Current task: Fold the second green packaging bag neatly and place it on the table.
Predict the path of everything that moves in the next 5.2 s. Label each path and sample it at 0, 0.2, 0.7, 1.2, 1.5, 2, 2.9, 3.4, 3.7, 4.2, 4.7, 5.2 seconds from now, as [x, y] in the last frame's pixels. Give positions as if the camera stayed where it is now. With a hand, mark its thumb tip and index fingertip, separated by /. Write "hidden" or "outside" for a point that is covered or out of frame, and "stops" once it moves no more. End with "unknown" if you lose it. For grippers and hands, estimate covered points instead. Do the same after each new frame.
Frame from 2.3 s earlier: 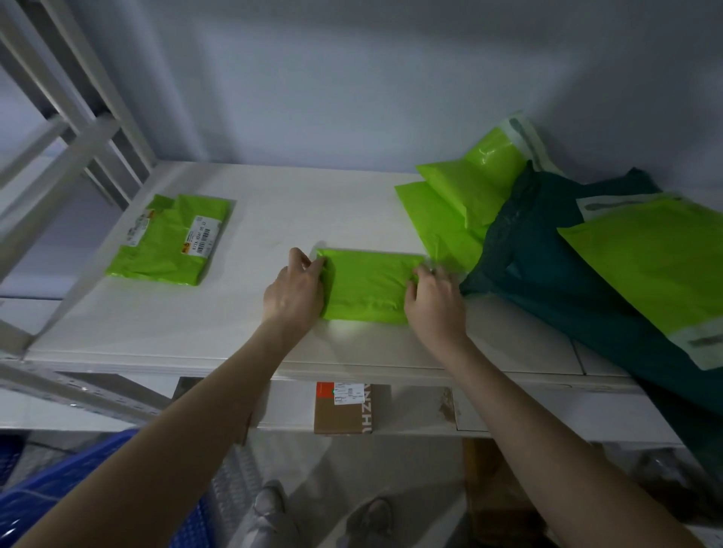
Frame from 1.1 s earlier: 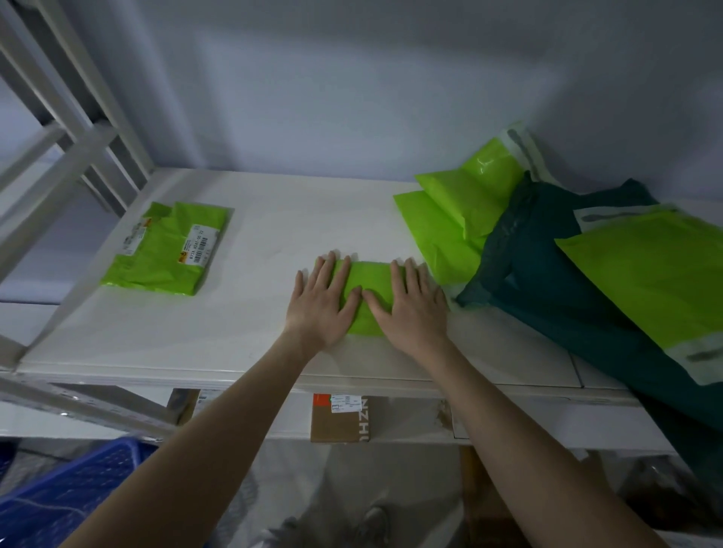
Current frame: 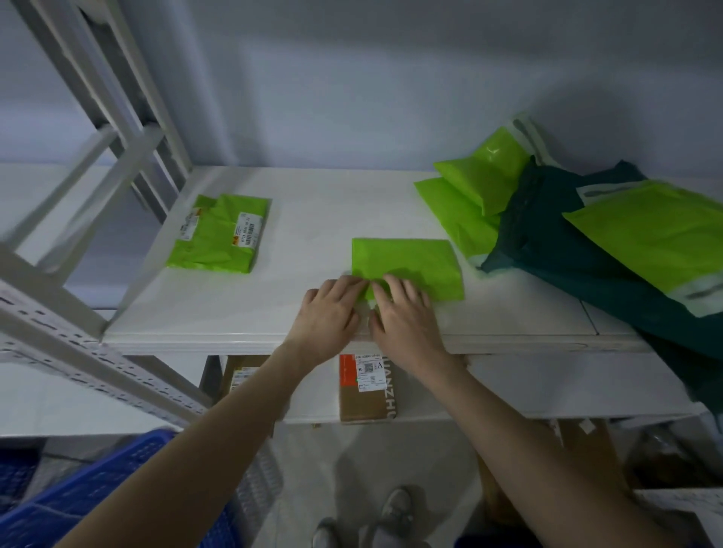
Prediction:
lime green mailer bag: [407, 269] [408, 268] [407, 265] [409, 265] [409, 265] [409, 267] [376, 259] [311, 240] [300, 239] [299, 242] [299, 241] [291, 239]
left hand: [358, 310]/[366, 280] [365, 311]/[366, 277] [380, 305]/[383, 270] [381, 303]/[383, 274] [387, 298]/[385, 272] [394, 294]/[384, 269] [352, 264]/[350, 236] [287, 240]/[280, 211] [278, 239]/[267, 206] [274, 236]/[267, 210] [278, 234]/[267, 204] [317, 204]/[311, 167]
right hand: [372, 311]/[377, 283] [371, 316]/[375, 290] [386, 312]/[393, 296] [419, 303]/[429, 290] [422, 311]/[431, 294] [434, 293]/[442, 284] [406, 267]/[403, 230] [317, 250]/[330, 226] [299, 248]/[315, 223] [298, 244]/[313, 220] [299, 246]/[313, 221] [350, 207]/[359, 185]

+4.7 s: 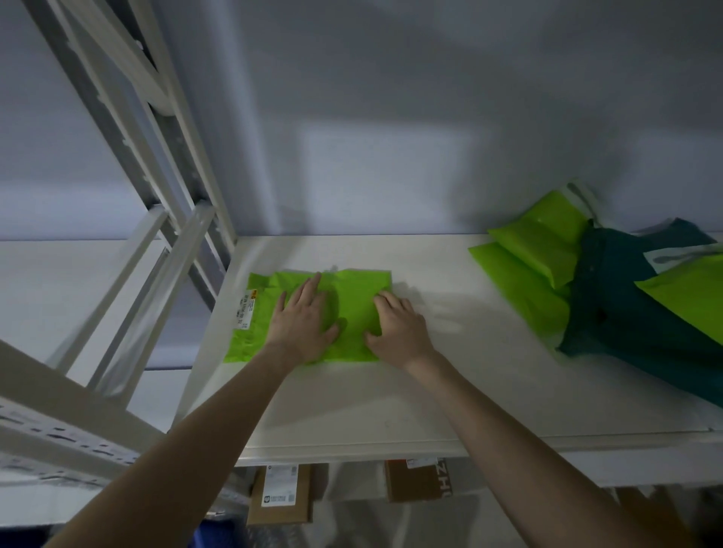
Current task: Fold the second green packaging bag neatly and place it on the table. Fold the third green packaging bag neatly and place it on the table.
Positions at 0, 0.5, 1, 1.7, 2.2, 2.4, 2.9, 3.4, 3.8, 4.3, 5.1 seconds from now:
lime green mailer bag: [691, 296] [691, 296] [691, 296] outside outside outside [720, 303] [570, 245] [481, 299] [469, 346] [470, 350]
lime green mailer bag: [679, 258] [679, 258] [679, 258] [679, 258] [695, 251] [648, 290] [699, 342] [709, 297] stops
left hand: [340, 318]/[324, 284] [385, 288]/[377, 248] [563, 262]/[560, 223] [721, 317]/[675, 285] [690, 285]/[637, 255] [663, 274]/[595, 253] outside/[703, 214] [536, 222]/[529, 212] [451, 283]/[429, 275] [426, 350]/[424, 331] [467, 375]/[451, 343]
right hand: [364, 331]/[374, 300] [422, 292]/[427, 265] [633, 256]/[637, 227] outside outside outside outside [653, 211]/[703, 159] [530, 299]/[536, 276] [512, 350]/[516, 323] [483, 373]/[482, 344]

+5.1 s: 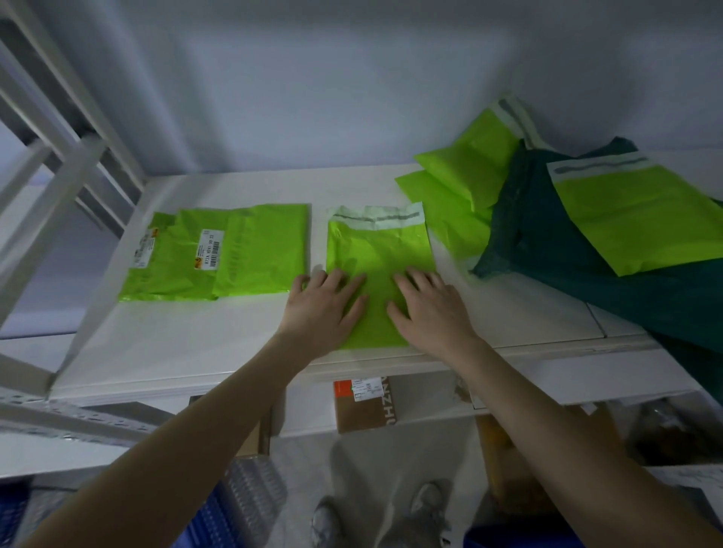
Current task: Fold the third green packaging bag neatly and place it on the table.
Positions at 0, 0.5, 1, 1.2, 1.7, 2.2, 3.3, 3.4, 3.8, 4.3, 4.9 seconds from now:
lime green mailer bag: [380, 277] [385, 292] [383, 290] [384, 291] [383, 289] [384, 289] [382, 306] [382, 306] [383, 304] [377, 265] [383, 287]
left hand: [365, 298]/[362, 272] [354, 258]/[351, 242] [374, 261]/[363, 236] [373, 264]/[366, 231] [372, 259]/[349, 225] [370, 257]/[348, 224] [340, 249]/[313, 223] [334, 258]/[307, 233] [332, 289]/[317, 264] [339, 250]/[339, 235] [347, 255]/[337, 244]
right hand: [388, 298]/[394, 271] [394, 264]/[400, 241] [376, 264]/[376, 238] [377, 263]/[386, 227] [380, 256]/[410, 225] [391, 253]/[416, 225] [423, 263]/[434, 230] [421, 268]/[436, 244] [410, 293]/[431, 269] [417, 264]/[418, 246] [415, 250]/[419, 242]

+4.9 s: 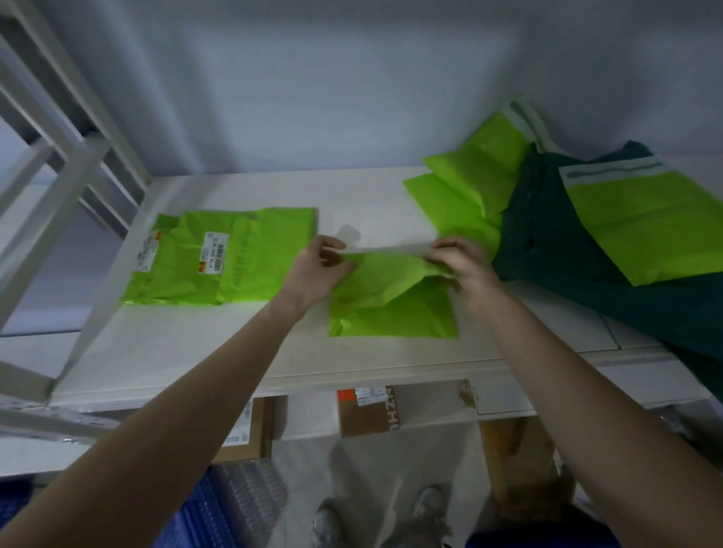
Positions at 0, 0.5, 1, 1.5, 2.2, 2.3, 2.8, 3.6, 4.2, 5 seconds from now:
lime green mailer bag: [391, 294] [404, 305] [406, 337] [398, 316] [399, 284] [399, 285] [398, 286] [399, 285] [398, 288] [394, 280]
left hand: [354, 260]/[344, 249] [358, 284]/[348, 254] [342, 291]/[330, 269] [344, 260]/[331, 254] [353, 273]/[356, 257] [356, 278]/[359, 258] [350, 281]/[359, 263] [350, 298]/[349, 274] [383, 278]/[384, 248] [383, 274]/[375, 242]
right hand: [424, 256]/[428, 248] [443, 276]/[445, 246] [442, 295]/[476, 259] [424, 306]/[448, 286] [431, 264]/[434, 260] [435, 269]/[434, 263] [442, 280]/[433, 274] [446, 286]/[445, 282] [388, 276]/[389, 252] [391, 272]/[407, 240]

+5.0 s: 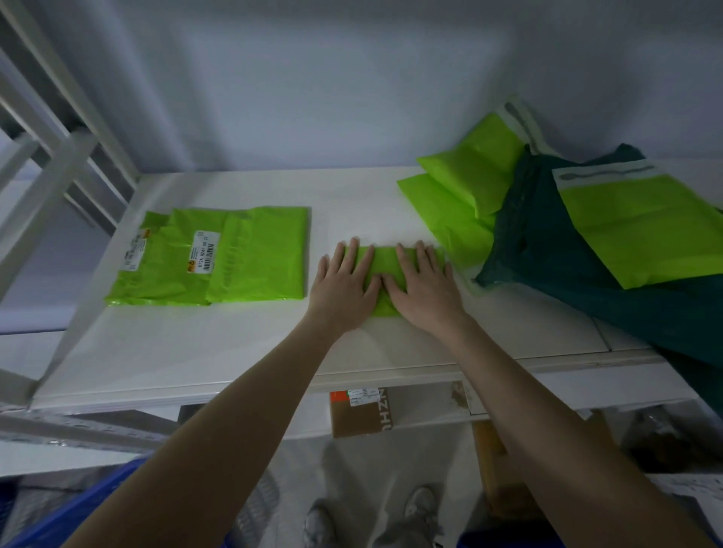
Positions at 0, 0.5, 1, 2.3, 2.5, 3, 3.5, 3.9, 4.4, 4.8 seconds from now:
lime green mailer bag: [387, 281] [382, 266] [392, 267] [397, 265] [394, 264] [394, 264] [394, 271] [397, 280] [401, 266] [306, 210]
left hand: [376, 275]/[368, 242] [370, 259]/[360, 230] [318, 305]/[340, 288] [387, 299]/[369, 289] [411, 296]/[384, 271] [416, 304]/[405, 269] [408, 307]/[395, 277] [393, 310]/[375, 273] [373, 305]/[373, 265] [273, 210]/[256, 177]
right hand: [384, 273]/[401, 241] [382, 254]/[400, 226] [358, 301]/[363, 287] [412, 305]/[422, 300] [431, 310]/[436, 297] [422, 306]/[429, 286] [432, 281]/[437, 262] [424, 280]/[437, 251] [415, 257]/[423, 247] [323, 214]/[349, 192]

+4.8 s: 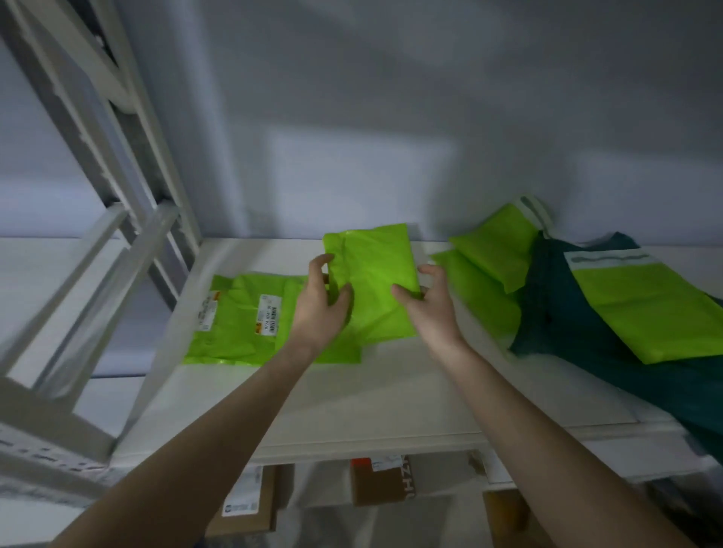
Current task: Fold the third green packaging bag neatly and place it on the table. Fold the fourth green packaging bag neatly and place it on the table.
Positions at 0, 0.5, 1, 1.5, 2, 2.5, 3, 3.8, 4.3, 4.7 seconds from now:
lime green mailer bag: [371, 284] [246, 310] [241, 315] stops
lime green mailer bag: [648, 306] [648, 306] [648, 306] [648, 306] [648, 306] [648, 306] [620, 302] [510, 286] [427, 345] [426, 338]
left hand: [347, 284]/[332, 255] [223, 299]/[217, 270] [235, 309]/[236, 280] [354, 281]/[355, 247] [543, 290]/[542, 253] [623, 330]/[602, 306] [651, 335]/[619, 314] [511, 284]/[491, 281] [417, 345]/[392, 315] [449, 352]/[428, 331]
right hand: [388, 289]/[410, 271] [270, 322]/[279, 294] [264, 325]/[274, 305] [401, 284]/[406, 260] [626, 291]/[630, 266] [713, 335]/outside [715, 330]/outside [579, 312]/[593, 293] [481, 357]/[484, 334] [459, 352]/[445, 333]

